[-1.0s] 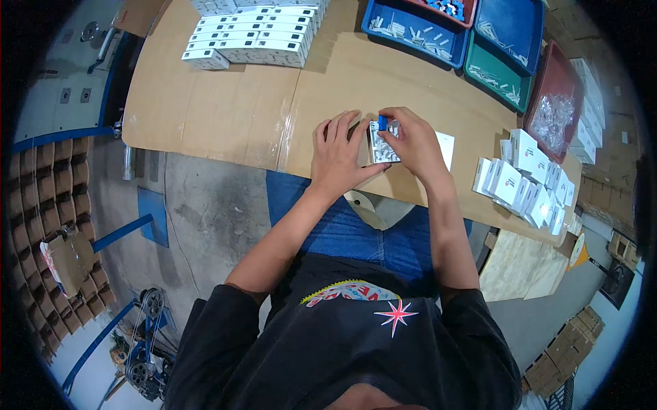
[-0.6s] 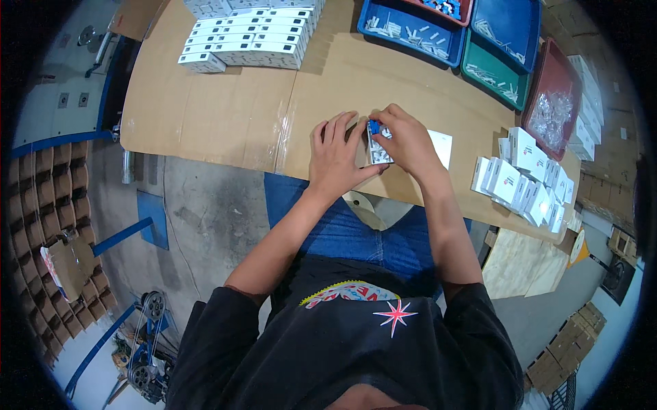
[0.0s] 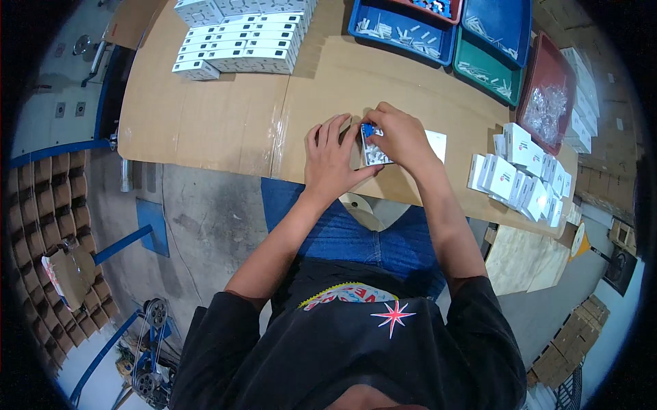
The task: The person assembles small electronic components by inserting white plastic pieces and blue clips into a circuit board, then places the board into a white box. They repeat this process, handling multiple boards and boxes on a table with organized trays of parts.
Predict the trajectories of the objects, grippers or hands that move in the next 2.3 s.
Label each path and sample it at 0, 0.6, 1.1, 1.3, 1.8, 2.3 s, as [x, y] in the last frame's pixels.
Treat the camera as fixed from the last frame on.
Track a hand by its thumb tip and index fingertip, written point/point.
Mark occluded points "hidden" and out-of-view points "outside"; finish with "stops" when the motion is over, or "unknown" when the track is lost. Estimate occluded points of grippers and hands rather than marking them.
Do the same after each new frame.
blue plastic clip: [368, 130] [366, 129] [356, 123] [329, 105] [342, 125] [346, 128]
white square component housing: [377, 145] [377, 145] [374, 136] [351, 119] [362, 142] [367, 145]
white square cover plate: [434, 147] [434, 147] [434, 147] [427, 153] [455, 166] [462, 176]
left hand: [377, 167]/[358, 122] [376, 167]/[357, 124] [364, 157]/[348, 115] [349, 139]/[323, 102] [346, 130]/[354, 127] [349, 132]/[363, 130]
right hand: [372, 138]/[370, 125] [371, 133]/[365, 125] [429, 156]/[449, 143] [423, 155]/[436, 146] [441, 159]/[446, 155] [449, 163]/[453, 161]

